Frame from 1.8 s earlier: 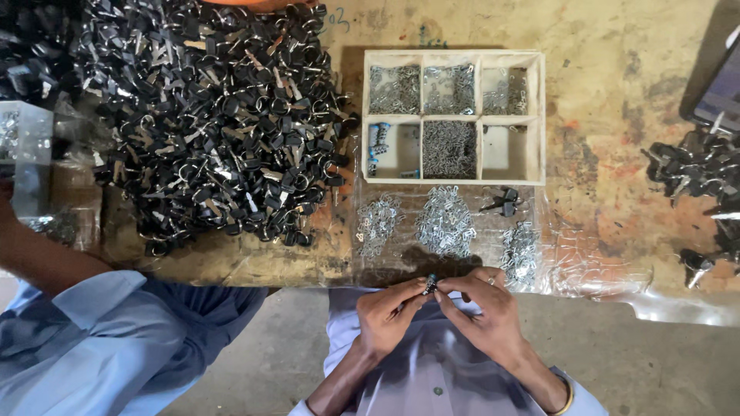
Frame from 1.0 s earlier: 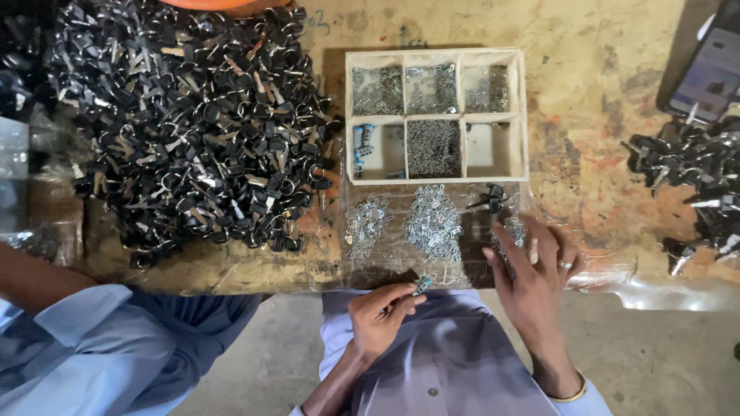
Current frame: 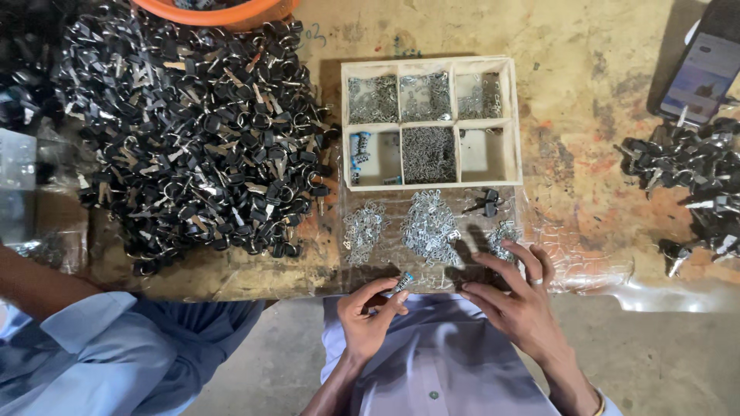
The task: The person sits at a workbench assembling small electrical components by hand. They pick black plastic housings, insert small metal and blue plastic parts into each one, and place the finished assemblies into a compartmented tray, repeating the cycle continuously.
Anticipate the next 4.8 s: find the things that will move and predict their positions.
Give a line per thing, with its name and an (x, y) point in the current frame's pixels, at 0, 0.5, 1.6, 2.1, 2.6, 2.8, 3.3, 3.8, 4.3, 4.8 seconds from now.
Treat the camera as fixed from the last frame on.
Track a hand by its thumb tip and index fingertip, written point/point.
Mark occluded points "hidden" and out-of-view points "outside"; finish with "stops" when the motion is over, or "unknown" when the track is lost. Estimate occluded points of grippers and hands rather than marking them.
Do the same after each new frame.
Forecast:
small lock cylinder with blue end: (404, 282) (407, 282) (391, 283) (399, 282) (400, 282) (402, 281) (407, 281) (380, 280) (416, 281) (418, 282)
left hand: (401, 297)/(395, 283) (407, 293)/(400, 281) (392, 294)/(384, 281) (403, 292)/(395, 276) (402, 291)/(395, 276) (400, 291)/(395, 276) (398, 294)/(397, 279) (377, 292)/(370, 278) (412, 293)/(407, 277) (410, 296)/(409, 282)
right hand: (465, 300)/(468, 287) (442, 295)/(437, 284) (428, 293)/(424, 281) (430, 290)/(407, 269) (431, 287)/(410, 269) (416, 292)/(409, 265) (417, 297)/(417, 271) (410, 303)/(402, 284) (441, 282)/(439, 273) (425, 298)/(431, 286)

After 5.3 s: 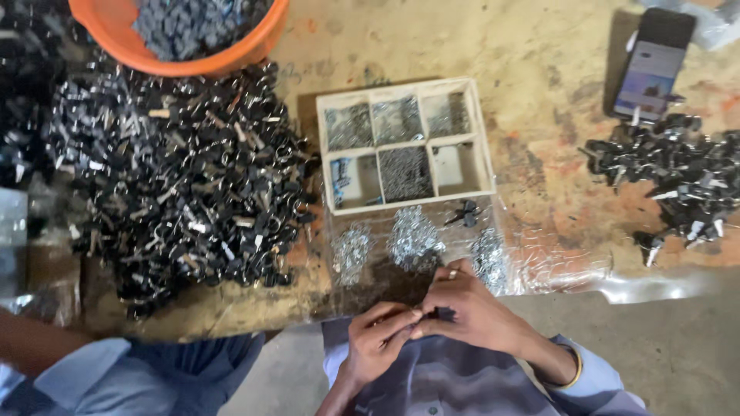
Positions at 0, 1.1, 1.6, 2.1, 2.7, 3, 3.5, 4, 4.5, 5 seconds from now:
small lock cylinder with blue end: (421, 313) (411, 303) (407, 307) hidden hidden hidden hidden hidden hidden hidden
small lock cylinder with blue end: (372, 201) (372, 201) (372, 201) (372, 201) hidden hidden hidden hidden (383, 182) (397, 169)
black-headed keys on a ring: (465, 214) (455, 298) (444, 298) hidden hidden hidden hidden hidden hidden hidden
black-headed keys on a ring: (647, 245) (647, 245) (647, 245) (647, 245) (670, 243) (616, 223) (469, 215) hidden hidden hidden
left hand: (410, 323)/(411, 313) (396, 307)/(395, 297) (408, 312)/(404, 301) (426, 326)/(417, 299) (354, 182)/(356, 169) (364, 180)/(357, 171) (379, 204)/(373, 194) (371, 200)/(370, 202) (385, 191)/(382, 178) (393, 182)/(392, 164)
right hand: (418, 337)/(427, 318) (436, 304)/(438, 294) (423, 309)/(427, 297) (548, 201)/(552, 179) (644, 231)/(665, 217) (584, 212)/(601, 207) (481, 223)/(482, 213) (451, 210)/(454, 200) (415, 175)/(413, 167) (421, 176)/(416, 164)

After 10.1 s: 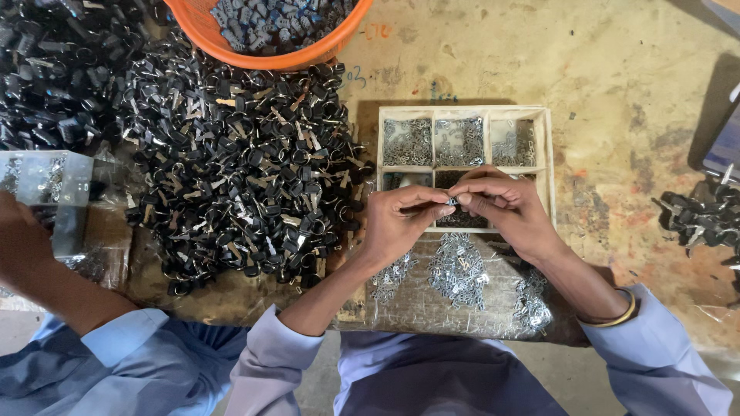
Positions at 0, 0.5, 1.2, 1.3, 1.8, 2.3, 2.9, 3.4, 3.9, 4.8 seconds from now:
small lock cylinder with blue end: (452, 201) (454, 200) (455, 196) (456, 197) (455, 199) (457, 199) (457, 200) (455, 195) (432, 222) (427, 338)
left hand: (446, 209)/(446, 195) (445, 209)/(446, 195) (445, 206)/(446, 192) (446, 206)/(445, 193) (446, 210)/(446, 197) (447, 211)/(447, 197) (447, 209)/(446, 195) (446, 204)/(445, 193) (421, 230)/(419, 220) (423, 346)/(421, 330)
right hand: (464, 203)/(454, 192) (470, 199)/(459, 187) (473, 190)/(475, 183) (472, 184)/(477, 179) (463, 192)/(461, 187) (466, 195)/(464, 190) (470, 194)/(460, 191) (516, 194)/(506, 176) (520, 280)/(537, 259) (477, 339)/(489, 317)

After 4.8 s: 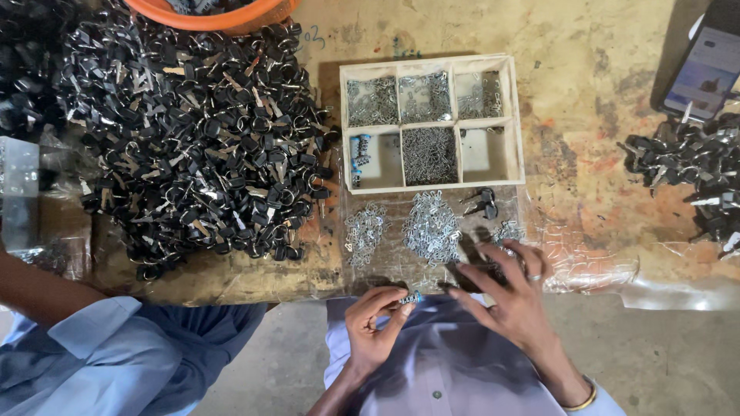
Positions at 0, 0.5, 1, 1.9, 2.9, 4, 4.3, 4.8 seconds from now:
small lock cylinder with blue end: (409, 298) (406, 289) (407, 284) (378, 286) (424, 283) (412, 285) stops
left hand: (406, 307)/(402, 292) (401, 301)/(397, 285) (402, 295)/(398, 280) (380, 297)/(372, 283) (416, 298)/(414, 283) (411, 297)/(405, 280) stops
right hand: (457, 294)/(467, 271) (465, 302)/(462, 286) (424, 291)/(425, 280) (406, 290)/(406, 261) (434, 295)/(437, 282) (449, 304)/(445, 296) (431, 293)/(435, 282) (440, 297)/(442, 274)

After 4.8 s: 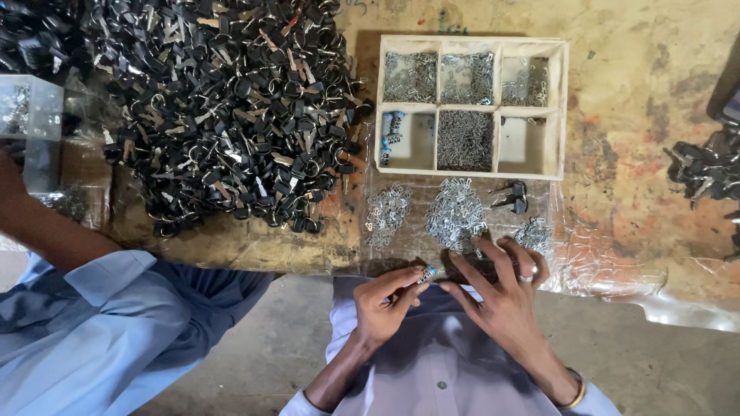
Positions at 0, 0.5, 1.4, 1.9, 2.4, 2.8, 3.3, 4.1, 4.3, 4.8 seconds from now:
small lock cylinder with blue end: (427, 275) (432, 273) (430, 277) (425, 272) (427, 269) (387, 266) (389, 267) (418, 270) (427, 270) (432, 268)
left hand: (419, 285)/(418, 270) (430, 285)/(426, 267) (426, 290)/(422, 274) (422, 285)/(417, 268) (416, 282)/(417, 268) (384, 279)/(376, 265) (389, 279)/(380, 264) (415, 283)/(408, 270) (426, 282)/(420, 266) (422, 284)/(424, 271)
right hand: (453, 288)/(459, 265) (463, 283)/(464, 273) (487, 285)/(499, 267) (445, 288)/(441, 278) (436, 286)/(432, 274) (412, 259)/(412, 232) (413, 273)/(418, 237) (461, 278)/(464, 272) (464, 268)/(464, 261) (434, 287)/(444, 270)

